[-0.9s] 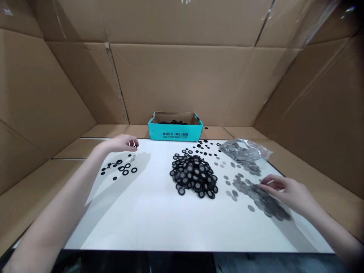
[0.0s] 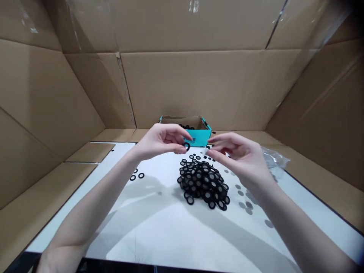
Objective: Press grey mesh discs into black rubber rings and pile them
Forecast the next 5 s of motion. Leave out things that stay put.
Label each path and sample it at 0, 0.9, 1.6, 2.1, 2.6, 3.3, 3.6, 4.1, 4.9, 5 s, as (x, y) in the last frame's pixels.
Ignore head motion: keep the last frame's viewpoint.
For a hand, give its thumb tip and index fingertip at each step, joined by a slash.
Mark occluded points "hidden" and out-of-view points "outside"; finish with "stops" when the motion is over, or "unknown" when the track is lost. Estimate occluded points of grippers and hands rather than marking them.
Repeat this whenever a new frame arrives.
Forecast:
grey mesh disc: (208, 148) (188, 139) (188, 143) (185, 146) (185, 148) (185, 149) (183, 149) (186, 144) (186, 146) (185, 148)
left hand: (186, 152)/(189, 143) (187, 140)/(189, 134) (186, 142)/(191, 135) (183, 148)/(189, 140) (185, 150)/(189, 142) (183, 151)/(186, 141) (182, 151)/(185, 144) (188, 147)/(188, 136) (186, 150)/(189, 141) (185, 152)/(189, 144)
right hand: (205, 152)/(208, 146) (188, 139)/(190, 139) (191, 146)/(195, 137) (190, 149)/(200, 143) (188, 148)/(200, 143) (188, 150)/(199, 145) (188, 149)/(202, 144) (192, 146)/(203, 143) (190, 147)/(201, 144) (190, 149)/(201, 146)

